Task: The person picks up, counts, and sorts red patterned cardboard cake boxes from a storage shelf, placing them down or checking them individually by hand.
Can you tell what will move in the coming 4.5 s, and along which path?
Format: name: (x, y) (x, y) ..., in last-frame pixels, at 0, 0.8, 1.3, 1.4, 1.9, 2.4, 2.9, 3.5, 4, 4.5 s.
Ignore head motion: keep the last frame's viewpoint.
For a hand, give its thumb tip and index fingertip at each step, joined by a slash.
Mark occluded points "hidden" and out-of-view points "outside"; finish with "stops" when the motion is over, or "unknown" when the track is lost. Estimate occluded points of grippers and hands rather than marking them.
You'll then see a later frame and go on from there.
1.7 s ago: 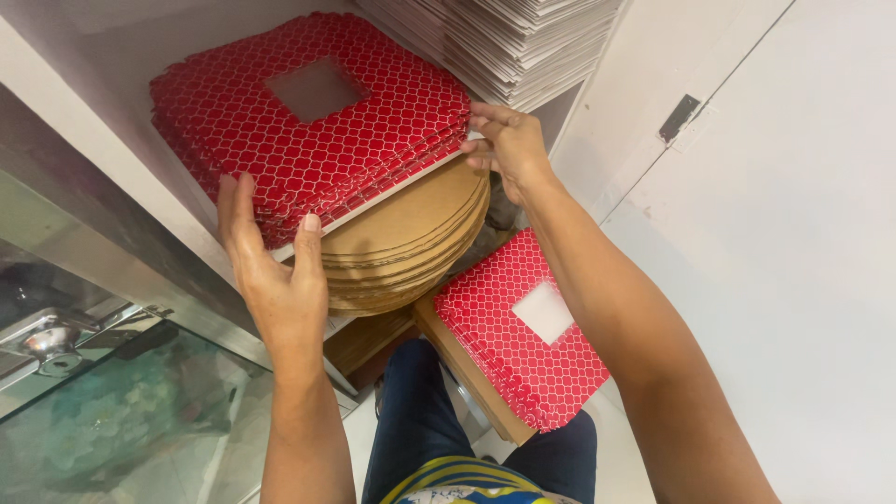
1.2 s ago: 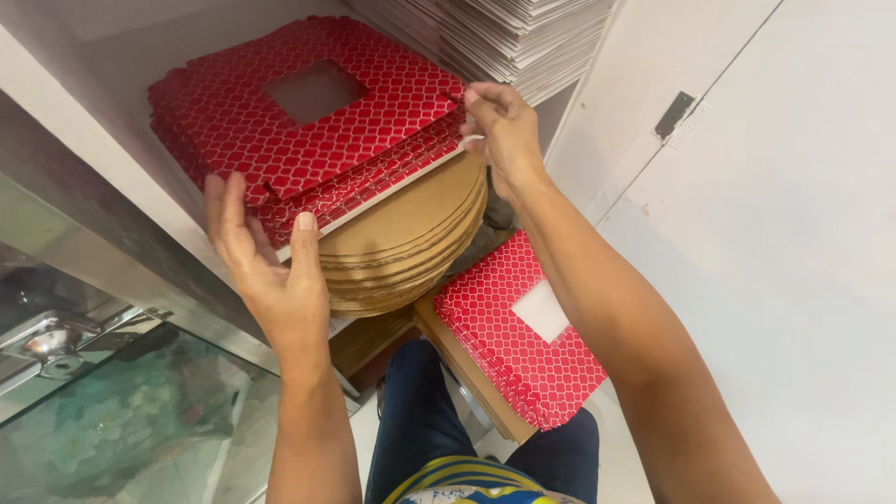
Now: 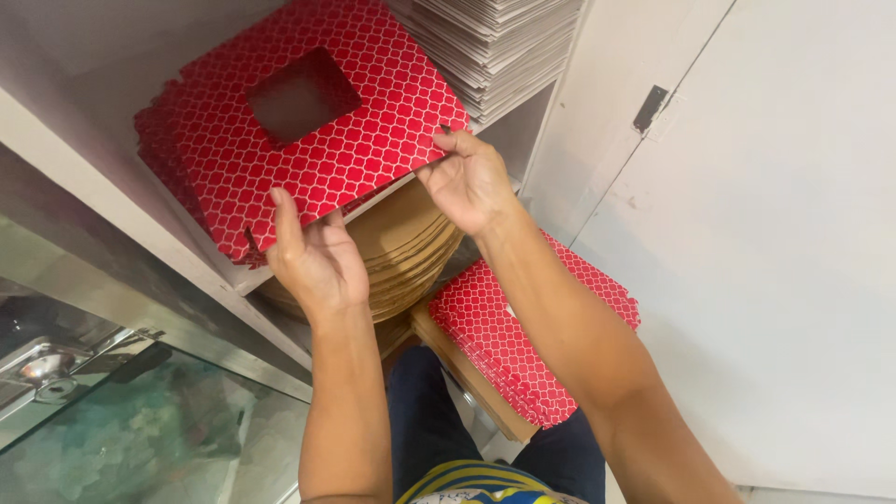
red patterned flat cake box with window: (302, 95) (354, 131) (452, 180) (480, 189) (595, 248) (576, 284) (551, 297) (549, 300) (547, 297) (536, 305)
left hand: (286, 208)/(277, 193) (356, 264)/(326, 239) (416, 298)/(389, 266) (434, 302)/(406, 268) (512, 325)/(497, 287) (514, 336)/(505, 314) (500, 338)/(492, 323) (496, 330)/(490, 321) (484, 323)/(464, 306) (477, 337)/(462, 306)
right hand: (437, 149)/(431, 131) (486, 230)/(483, 186) (541, 312)/(539, 277) (552, 324)/(554, 292) (580, 361)/(605, 358) (576, 395)/(588, 387) (561, 390)/(575, 386) (550, 392)/(560, 386) (527, 405)/(509, 391) (527, 303)/(512, 283)

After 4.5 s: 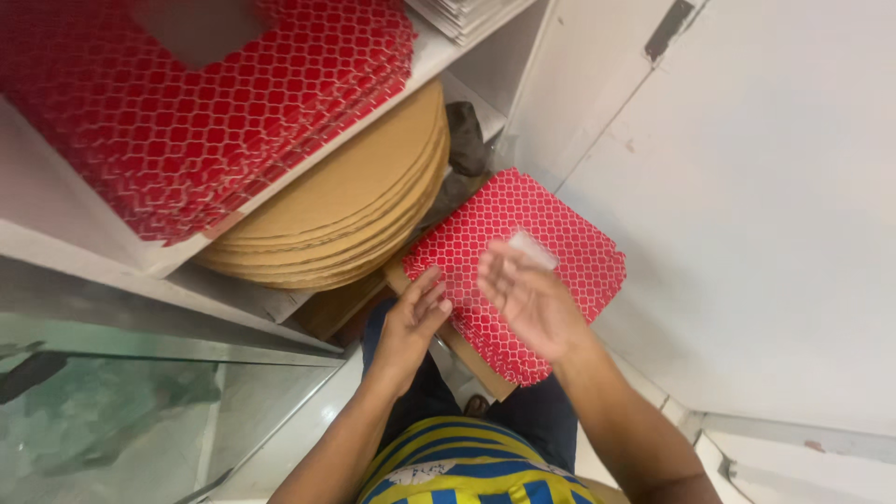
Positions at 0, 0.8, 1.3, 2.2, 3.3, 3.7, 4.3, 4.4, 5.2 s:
red patterned flat cake box with window: (203, 25) (203, 25) (203, 25) (203, 25) (203, 25) (210, 20) (213, 19) (213, 20) outside
left hand: (451, 313)/(435, 274) (218, 241)/(153, 197) (233, 221)/(192, 200) (264, 215)/(196, 189) (252, 216)/(192, 195) (214, 210)/(167, 191) (131, 173)/(6, 150) (112, 162)/(2, 149) (146, 91)/(154, 90)
right hand: (509, 274)/(492, 249) (432, 62)/(429, 27) (419, 47)/(412, 22) (416, 45)/(404, 26) (407, 40)/(409, 30) (399, 38)/(398, 27) (389, 44)/(407, 34) (393, 49)/(409, 35) (409, 45)/(394, 50)

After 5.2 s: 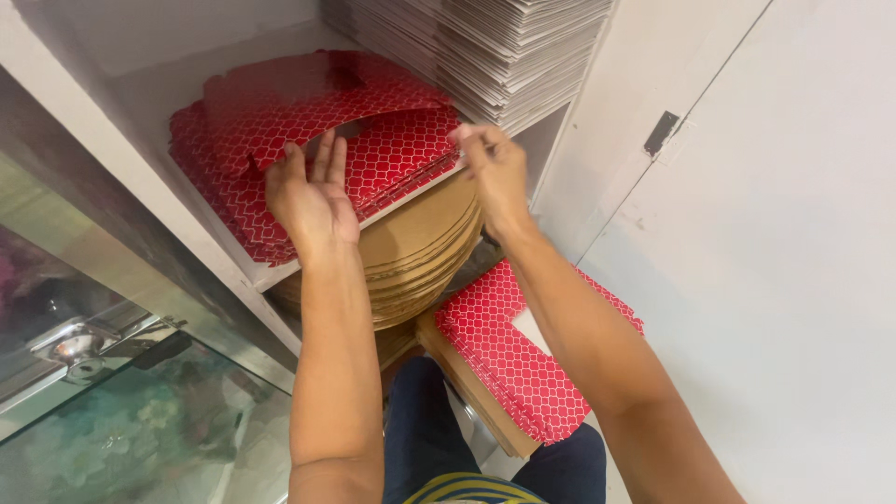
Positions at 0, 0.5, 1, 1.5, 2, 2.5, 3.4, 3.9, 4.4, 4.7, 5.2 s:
red patterned flat cake box with window: (319, 92) (297, 96) (374, 120) (527, 198) (614, 289) (568, 317) (550, 317) (540, 318) stops
left hand: (287, 157)/(288, 158) (335, 216)/(304, 200) (376, 243)/(351, 227) (476, 314)/(463, 288) (538, 348)/(529, 328) (514, 332)/(504, 326) (475, 354)/(454, 329) (381, 275)/(363, 247) (340, 256)/(297, 225) (338, 254)/(292, 221) (334, 248)/(288, 217)
right hand: (467, 135)/(455, 139) (413, 116)/(414, 111) (494, 197)/(494, 166) (583, 310)/(585, 288) (605, 396)/(612, 388) (560, 408)/(559, 405) (530, 389)/(504, 381) (514, 215)/(496, 205) (481, 136)/(466, 135) stops

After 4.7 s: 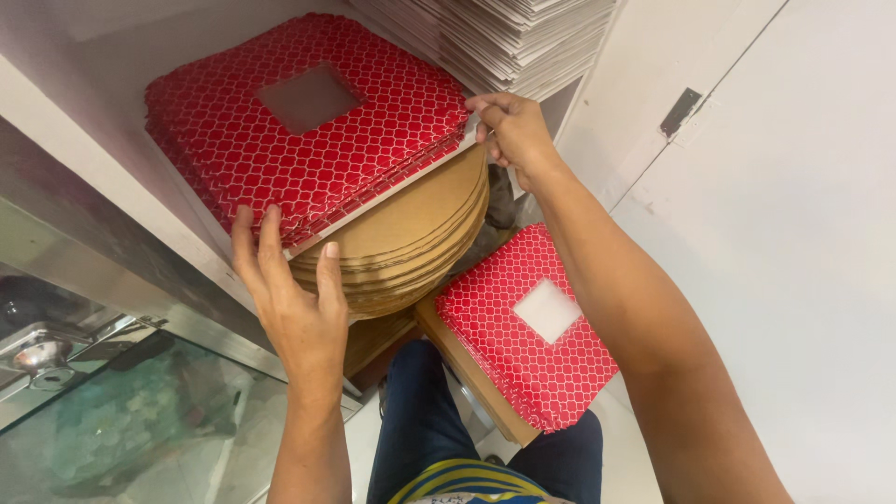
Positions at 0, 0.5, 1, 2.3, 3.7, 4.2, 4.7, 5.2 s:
red patterned flat cake box with window: (309, 97) (309, 97) (309, 97) (320, 88) (371, 76) (473, 131) (623, 234) (609, 296)
left hand: (328, 251)/(276, 215) (323, 246)/(270, 211) (308, 247)/(256, 212) (267, 218)/(199, 193) (357, 232)/(335, 212) (432, 269)/(400, 234) (539, 327)/(528, 296) (546, 337)/(513, 330)
right hand: (482, 115)/(469, 115) (482, 119)/(466, 115) (473, 109)/(466, 105) (458, 85)/(482, 85) (527, 167)/(520, 138) (578, 278)/(579, 221) (621, 366)/(637, 329) (601, 405)/(623, 405)

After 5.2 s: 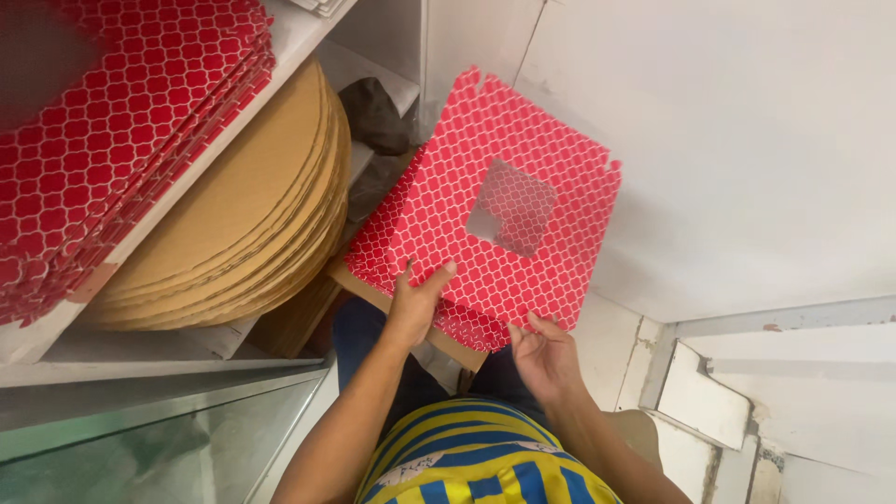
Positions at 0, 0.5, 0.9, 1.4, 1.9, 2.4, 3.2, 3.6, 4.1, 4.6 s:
red patterned flat cake box with window: (511, 207) (471, 229) (468, 230) (466, 231) (419, 273) stops
left hand: (455, 275)/(426, 272) (423, 274)/(407, 257) (413, 263)/(405, 264) (394, 266)/(350, 259) (391, 287)/(358, 260) (184, 322)/(149, 296) (113, 237)/outside (100, 236)/(12, 204) (48, 232)/(31, 238) outside
right hand: (529, 321)/(548, 315) (494, 324)/(514, 320) (488, 322)/(484, 320) (480, 325)/(454, 325) (456, 293)/(431, 286) (330, 128)/(314, 105) (210, 123)/(186, 73) (208, 109)/(197, 83) (179, 67)/(168, 46) (184, 3)/(241, 19)

